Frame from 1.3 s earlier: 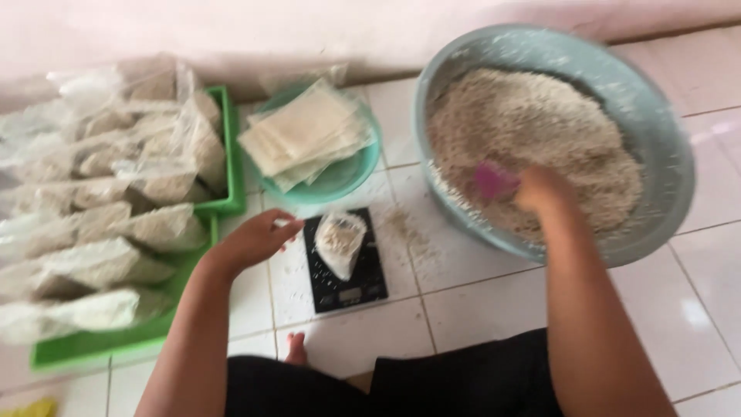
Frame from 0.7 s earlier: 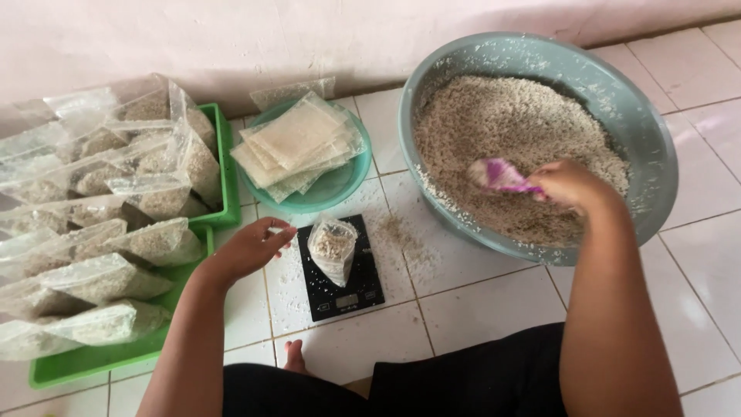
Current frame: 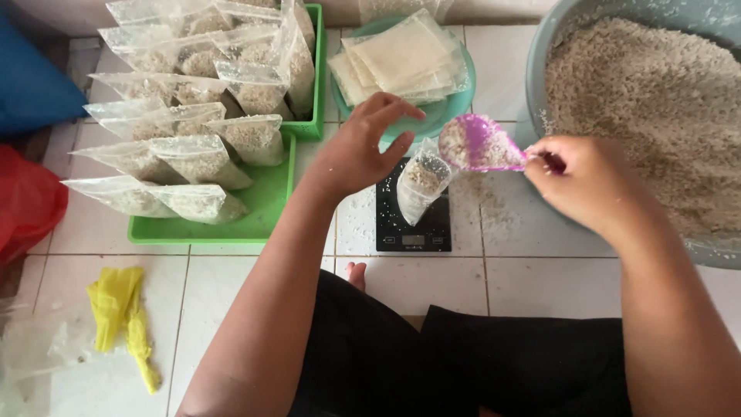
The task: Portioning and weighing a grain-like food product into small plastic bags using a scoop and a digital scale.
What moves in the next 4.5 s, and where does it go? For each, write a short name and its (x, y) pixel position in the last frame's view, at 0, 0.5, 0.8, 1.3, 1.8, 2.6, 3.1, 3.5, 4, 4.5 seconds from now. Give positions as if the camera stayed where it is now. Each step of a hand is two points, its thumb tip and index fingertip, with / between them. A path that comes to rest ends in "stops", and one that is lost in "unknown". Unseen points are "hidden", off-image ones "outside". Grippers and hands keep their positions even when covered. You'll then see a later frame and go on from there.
purple plastic scoop: (484, 146) (472, 151) (473, 152) (473, 152) (471, 154) (473, 151) (474, 150) (631, 81) (568, 152) hidden
left hand: (410, 136)/(423, 121) (411, 169)/(444, 144) (410, 171)/(435, 155) (409, 163)/(432, 138) (412, 167)/(442, 140) (411, 166)/(434, 146) (414, 159)/(434, 137) (411, 132)/(411, 129) (413, 139)/(422, 126) (390, 159)/(426, 129)
right hand: (533, 169)/(521, 170) (516, 172)/(514, 159) (521, 171)/(531, 190) (522, 172)/(533, 194) (520, 174)/(537, 196) (523, 171)/(539, 196) (526, 171)/(540, 191) (689, 122)/(670, 148) (595, 170)/(590, 162) (523, 154)/(518, 141)

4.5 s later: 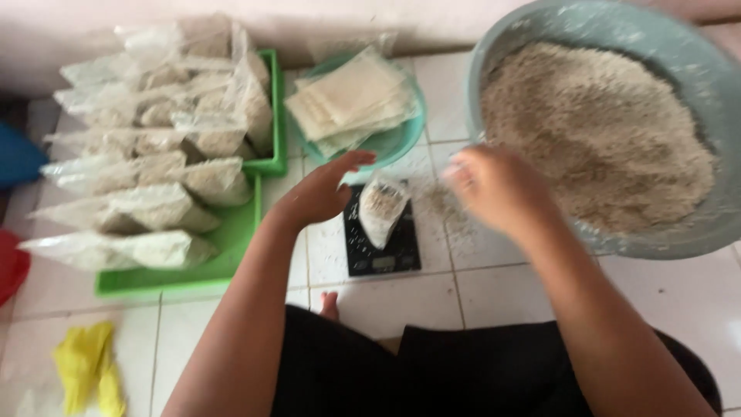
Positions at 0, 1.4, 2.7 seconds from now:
small clear bag of grain: (381, 211) (387, 226) (350, 223)
left hand: (344, 189)/(374, 159) (388, 214)/(383, 204) (335, 197)/(341, 197)
right hand: (459, 175)/(455, 163) (413, 215)/(411, 214) (478, 253)/(476, 241)

